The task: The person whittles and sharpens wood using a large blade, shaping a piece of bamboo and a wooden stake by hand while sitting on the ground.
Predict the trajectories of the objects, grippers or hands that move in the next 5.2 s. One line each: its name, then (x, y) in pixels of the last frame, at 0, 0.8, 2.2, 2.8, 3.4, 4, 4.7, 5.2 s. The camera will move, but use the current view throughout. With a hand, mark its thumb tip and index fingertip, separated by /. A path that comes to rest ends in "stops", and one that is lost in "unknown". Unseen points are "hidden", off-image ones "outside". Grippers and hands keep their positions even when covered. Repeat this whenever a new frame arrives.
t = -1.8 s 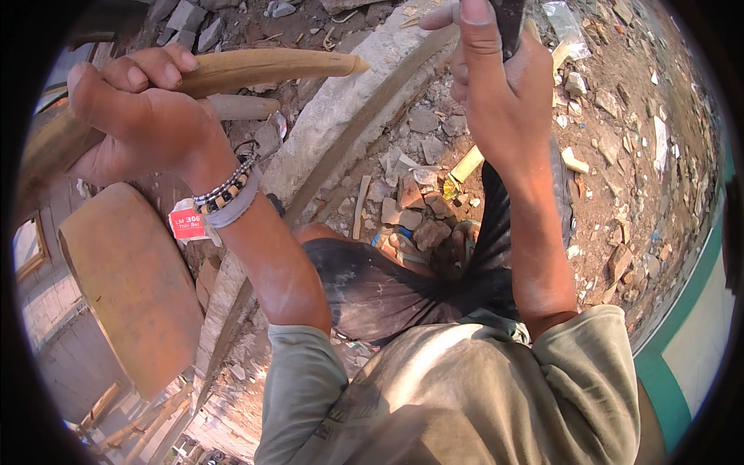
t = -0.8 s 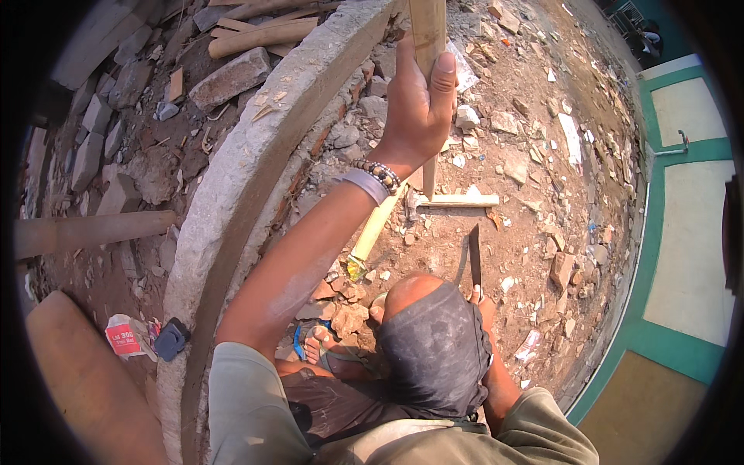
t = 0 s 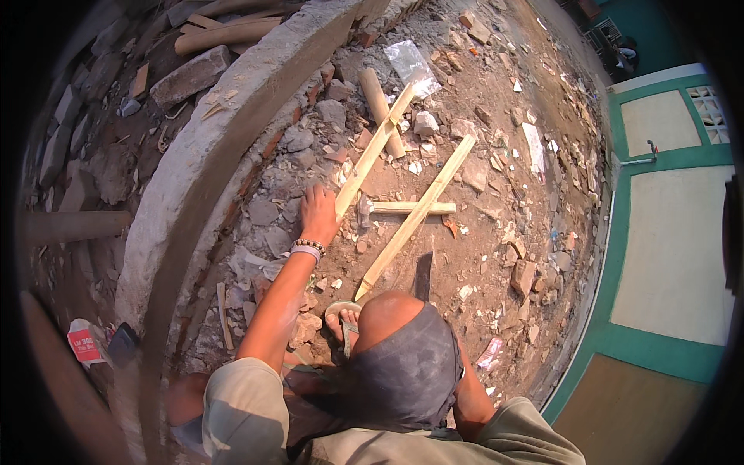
dark machete blade: (423, 279) (417, 273) (327, 130) (205, 175) (183, 172) (182, 160) outside (469, 25)
wide split bamboo strip: (373, 151) (368, 178) hidden hidden hidden hidden hidden hidden
left hand: (339, 215)/(331, 197) (359, 209)/(352, 181) unknown
right hand: (423, 302)/(411, 321) (419, 320)/(417, 336) (327, 190)/(323, 222) (217, 222)/(230, 240) (194, 219)/(211, 229) (198, 201)/(222, 218) (199, 71)/(185, 104) (309, 26)/(249, 49)

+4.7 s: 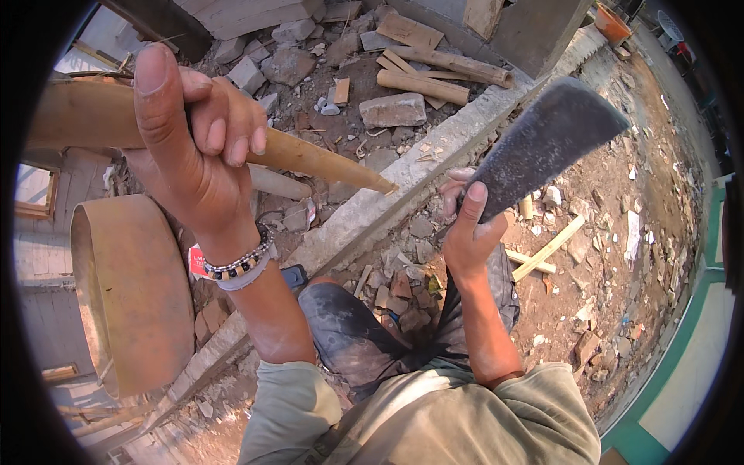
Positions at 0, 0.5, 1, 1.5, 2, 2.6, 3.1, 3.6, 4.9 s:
dark machete blade: (541, 145) (573, 200) (461, 175) (410, 180) (409, 179) (448, 136) (404, 184) (417, 179) (520, 144)
wide split bamboo strip: (198, 126) (226, 107) (232, 118) (246, 142) (244, 154) (223, 161) (231, 160) (313, 122) (273, 155)
left hand: (136, 80)/(197, 92) (152, 58)/(221, 61) (138, 70)/(203, 70) (128, 105)/(191, 109) (112, 117)/(163, 127) (94, 134)/(135, 135) (110, 138)/(148, 141) (221, 46)/(230, 102) (156, 104)/(181, 118)
right hand: (475, 184)/(452, 182) (520, 185)/(489, 172) (432, 210)/(424, 215) (425, 213)/(413, 221) (411, 213)/(405, 228) (438, 183)/(421, 202) (417, 220)/(425, 238) (425, 214)/(420, 237) (472, 183)/(447, 199)

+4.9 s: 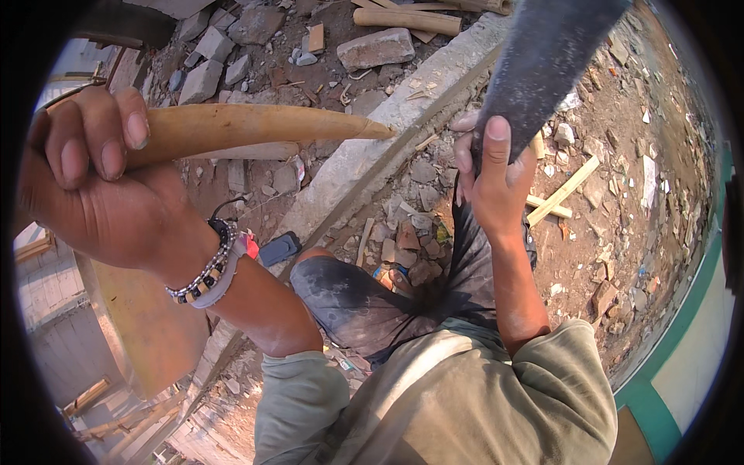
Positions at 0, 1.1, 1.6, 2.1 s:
dark machete blade: (537, 70) (572, 93) (414, 131) (409, 135)
wide split bamboo strip: (174, 130) (179, 160) (196, 120) (199, 109)
right hand: (480, 119)/(448, 140) (529, 125)/(479, 127) (424, 159)/(419, 185) (424, 166)/(431, 176)

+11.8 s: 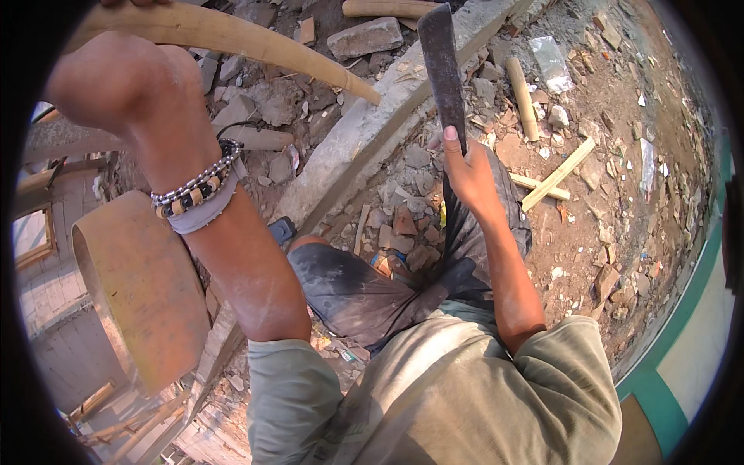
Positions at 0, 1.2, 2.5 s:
dark machete blade: (443, 76) (624, 135) (395, 85)
wide split bamboo strip: (198, 26) (232, 30) hidden
right hand: (448, 128)/(438, 159) (551, 89)/(492, 63) (397, 123)/(403, 145)

